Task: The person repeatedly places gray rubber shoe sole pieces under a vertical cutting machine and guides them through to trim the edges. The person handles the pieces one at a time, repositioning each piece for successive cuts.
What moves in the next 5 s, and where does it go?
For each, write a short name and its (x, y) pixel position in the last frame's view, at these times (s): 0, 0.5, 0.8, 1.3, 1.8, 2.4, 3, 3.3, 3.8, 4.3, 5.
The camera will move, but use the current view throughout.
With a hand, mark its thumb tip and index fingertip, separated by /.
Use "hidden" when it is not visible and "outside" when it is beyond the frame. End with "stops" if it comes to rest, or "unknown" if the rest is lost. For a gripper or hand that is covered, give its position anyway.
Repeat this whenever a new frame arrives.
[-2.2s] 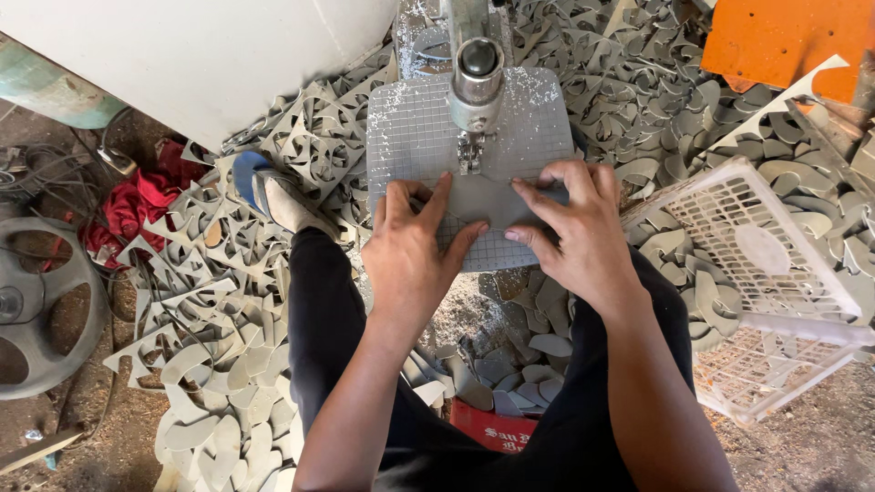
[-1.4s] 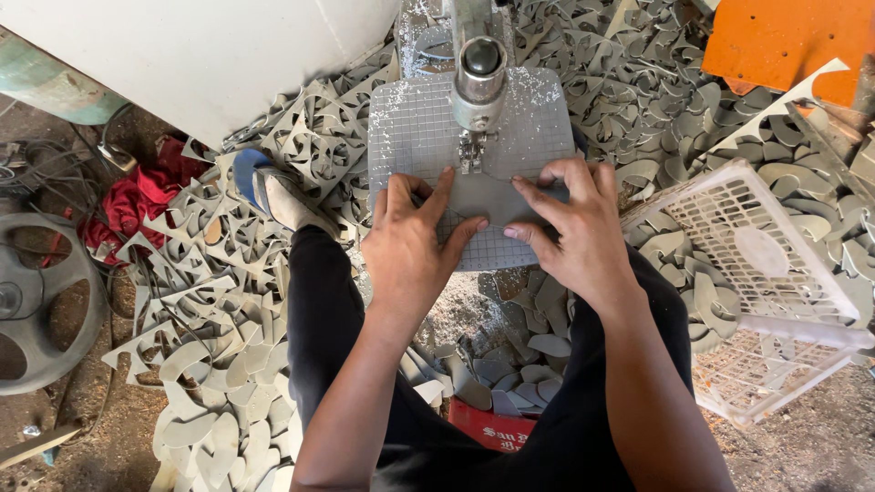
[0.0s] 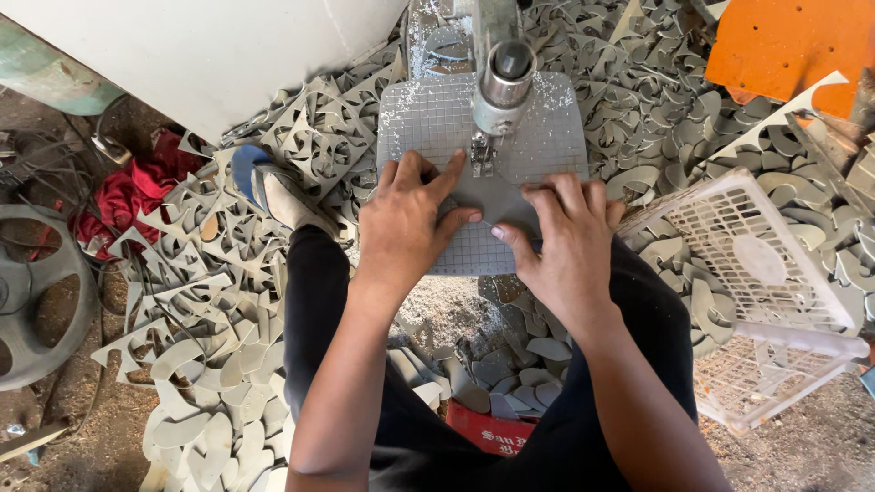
left hand: (477, 223)/(460, 156) (485, 213)/(453, 163) (491, 208)/(454, 158) (488, 201)/(459, 144) (484, 194)/(464, 135) (480, 187)/(461, 123) (495, 212)/(456, 159) (510, 229)/(455, 157) (507, 225)/(458, 145) (496, 228)/(463, 142) (485, 223)/(472, 129)
right hand: (497, 231)/(527, 199) (495, 227)/(525, 192) (519, 240)/(546, 195) (515, 232)/(548, 203) (504, 231)/(545, 210) (499, 228)/(540, 214) (507, 227)/(539, 208) (519, 244)/(539, 211) (514, 246)/(533, 212) (508, 256)/(525, 209) (493, 258)/(526, 156)

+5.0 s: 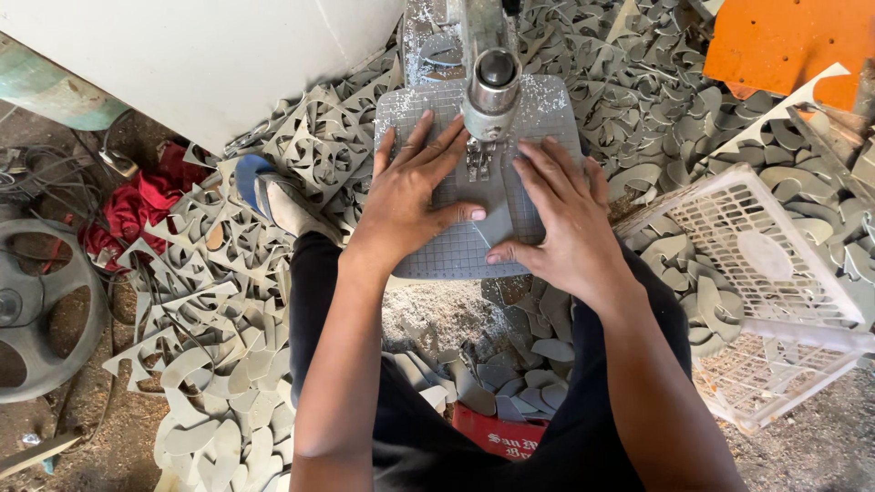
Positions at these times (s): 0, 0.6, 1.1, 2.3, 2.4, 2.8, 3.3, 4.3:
gray curved rubber sole piece: (485, 190) (486, 184) (481, 181) (482, 160) (482, 159) (482, 158) (482, 156) (474, 140)
left hand: (482, 227)/(466, 134) (470, 207)/(443, 125) (486, 238)/(451, 168) (459, 207)/(446, 155) (456, 203)/(445, 155) (453, 195)/(443, 154) (449, 182)/(436, 147) (452, 158)/(426, 128)
right hand: (491, 262)/(521, 159) (466, 259)/(517, 150) (465, 254)/(522, 149) (486, 242)/(526, 167) (488, 241)/(525, 170) (491, 244)/(526, 181) (494, 246)/(523, 190) (499, 235)/(521, 178)

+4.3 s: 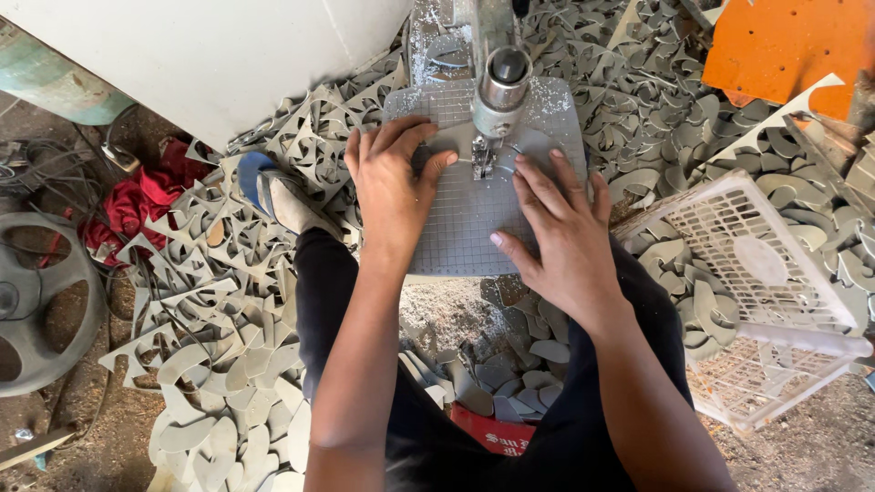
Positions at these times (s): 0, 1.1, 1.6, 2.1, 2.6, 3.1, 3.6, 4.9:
gray curved rubber sole piece: (479, 141) (477, 234) hidden hidden hidden hidden hidden hidden
gray curved rubber sole piece: hidden hidden hidden hidden hidden (503, 219) (499, 215) (497, 192)
left hand: (457, 157)/(431, 127) (415, 257)/(404, 251) (468, 343)/(477, 319) (512, 362)/(509, 351) (501, 351)/(498, 350) (453, 233)/(457, 220) (448, 247)/(459, 217) (475, 221)/(463, 193)
right hand: (501, 235)/(524, 179) (540, 277)/(540, 227) (811, 344)/(869, 353) (545, 177)/(581, 127) (545, 186)/(577, 136) (593, 191)/(586, 162) (563, 220)/(565, 227) (535, 201)/(534, 176)

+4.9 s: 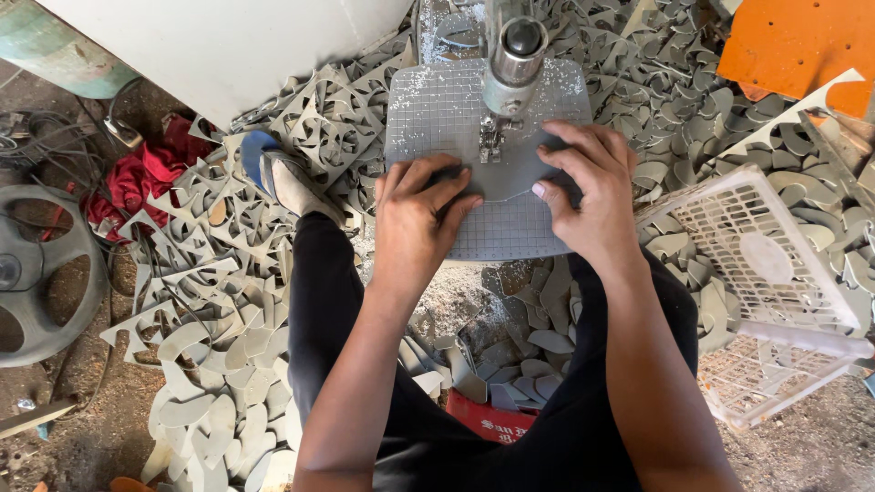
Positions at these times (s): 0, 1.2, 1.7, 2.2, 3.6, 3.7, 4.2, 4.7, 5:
gray curved rubber sole piece: (503, 175) (500, 167) (496, 165) (502, 168) (511, 178) (509, 180) (485, 172) stops
left hand: (479, 204)/(468, 175) (472, 190)/(465, 159) (464, 184)/(468, 149) (500, 194)/(445, 142) (491, 173)/(468, 103) (489, 174)/(468, 104) (501, 206)/(466, 117) (507, 219)/(461, 113) (508, 217)/(465, 113)
right hand: (541, 187)/(542, 160) (534, 189)/(541, 169) (525, 196)/(541, 185) (521, 194)/(547, 154) (512, 215)/(546, 175) (520, 217)/(545, 179) (506, 223)/(542, 179) (505, 226)/(543, 186) (511, 228)/(541, 187)

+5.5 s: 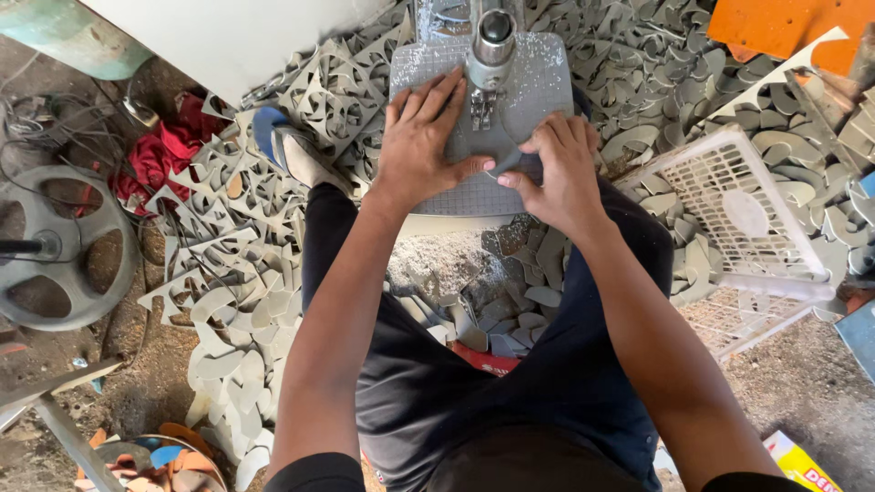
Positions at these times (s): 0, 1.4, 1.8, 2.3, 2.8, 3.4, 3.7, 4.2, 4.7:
left hand: (503, 173)/(464, 78) (486, 174)/(456, 125) (501, 175)/(459, 122) (501, 170)/(459, 119) (493, 169)/(457, 115) (488, 168)/(456, 124) (481, 169)/(456, 123) (479, 164)/(455, 120) (473, 157)/(454, 115)
right hand: (495, 180)/(526, 146) (495, 185)/(515, 147) (522, 130)/(514, 67) (514, 121)/(497, 74) (516, 117)/(500, 70) (518, 120)/(505, 81) (517, 123)/(507, 84) (516, 122)/(507, 75) (519, 123)/(516, 74)

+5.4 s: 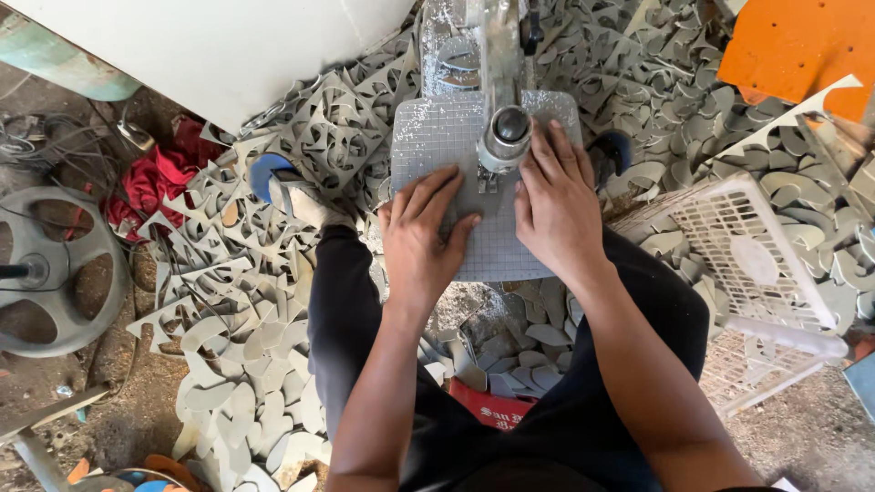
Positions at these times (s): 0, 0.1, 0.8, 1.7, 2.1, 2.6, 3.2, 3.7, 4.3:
gray curved rubber sole piece: (483, 187) (482, 187) (480, 184) (476, 174) (476, 170) (474, 162) (472, 151) (449, 163) (451, 188)
left hand: (476, 221)/(458, 176) (476, 220)/(457, 177) (472, 212)/(459, 176) (471, 195)/(458, 160) (471, 190)/(458, 157) (471, 184)/(459, 150) (465, 172)/(455, 147) (450, 194)/(454, 149) (460, 247)/(462, 236)
right hand: (525, 187)/(526, 157) (525, 187)/(524, 152) (523, 184)/(526, 151) (522, 175)/(530, 137) (522, 170)/(527, 137) (523, 170)/(535, 126) (525, 181)/(523, 160) (673, 115)/(688, 99) (476, 272)/(484, 230)

